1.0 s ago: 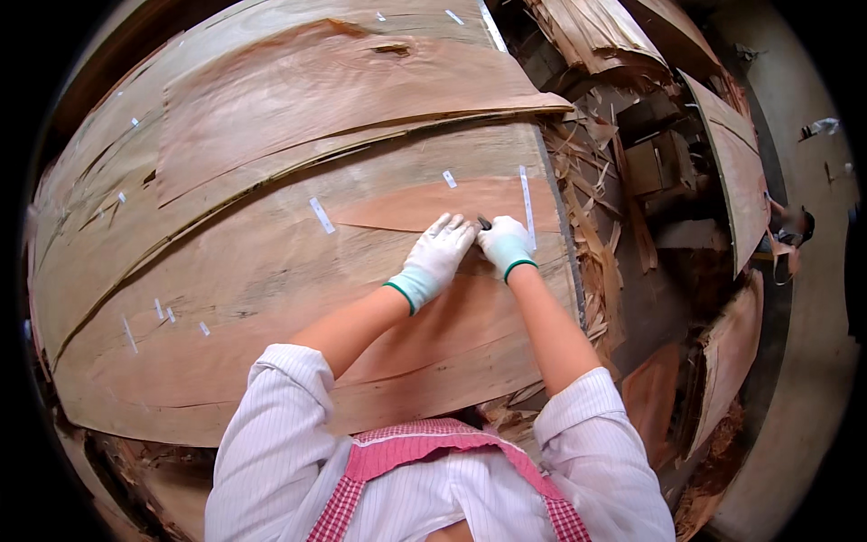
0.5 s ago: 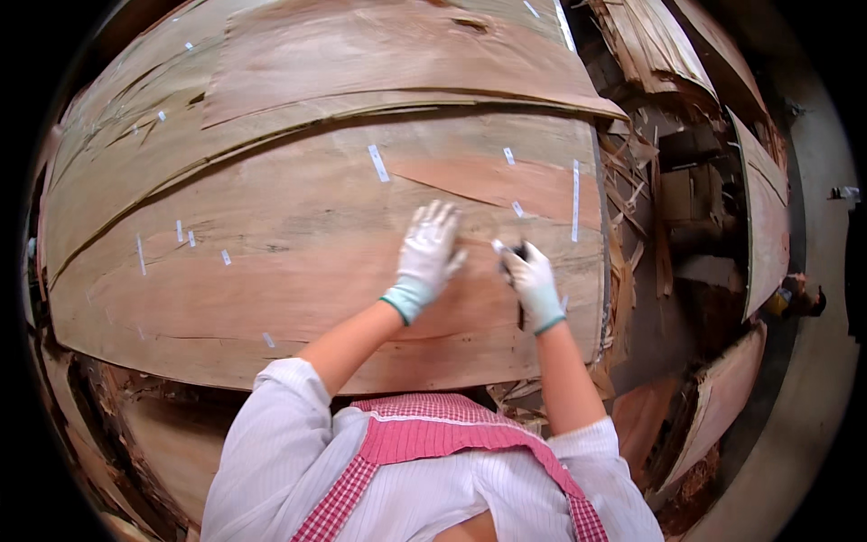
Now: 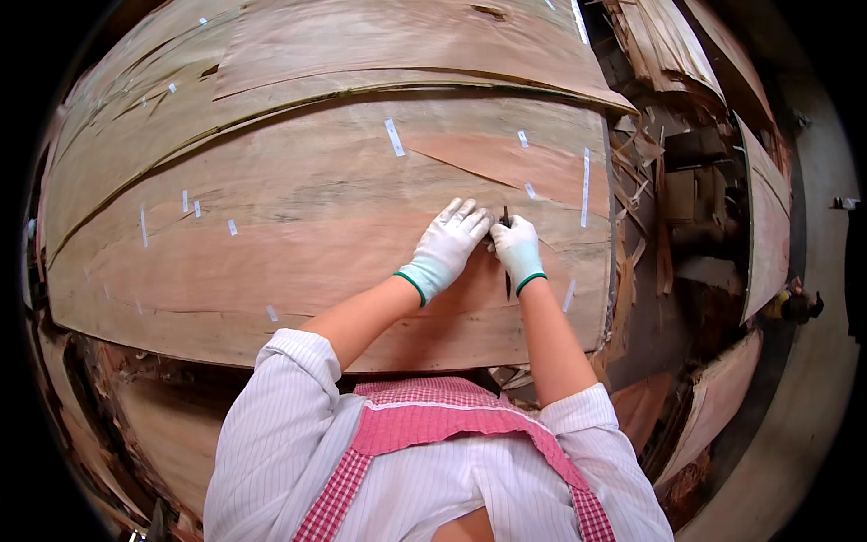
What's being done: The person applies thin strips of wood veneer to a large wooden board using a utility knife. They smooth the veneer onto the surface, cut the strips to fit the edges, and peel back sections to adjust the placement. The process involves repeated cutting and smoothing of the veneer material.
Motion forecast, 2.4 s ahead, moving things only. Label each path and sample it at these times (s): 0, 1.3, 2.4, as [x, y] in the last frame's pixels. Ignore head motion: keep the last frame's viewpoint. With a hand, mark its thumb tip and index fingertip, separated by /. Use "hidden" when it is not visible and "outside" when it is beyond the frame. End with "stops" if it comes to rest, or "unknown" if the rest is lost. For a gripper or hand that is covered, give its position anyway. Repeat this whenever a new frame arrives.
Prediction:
dark slim utility knife: [507, 247] [610, 338] [764, 237]
large taped wood veneer sheet: [345, 233] [303, 234] [295, 174]
left hand: [472, 236]/[487, 216] [489, 364]/[500, 347] [280, 262]/[290, 253]
right hand: [491, 223]/[494, 230] [608, 322]/[602, 321] [766, 226]/[764, 214]

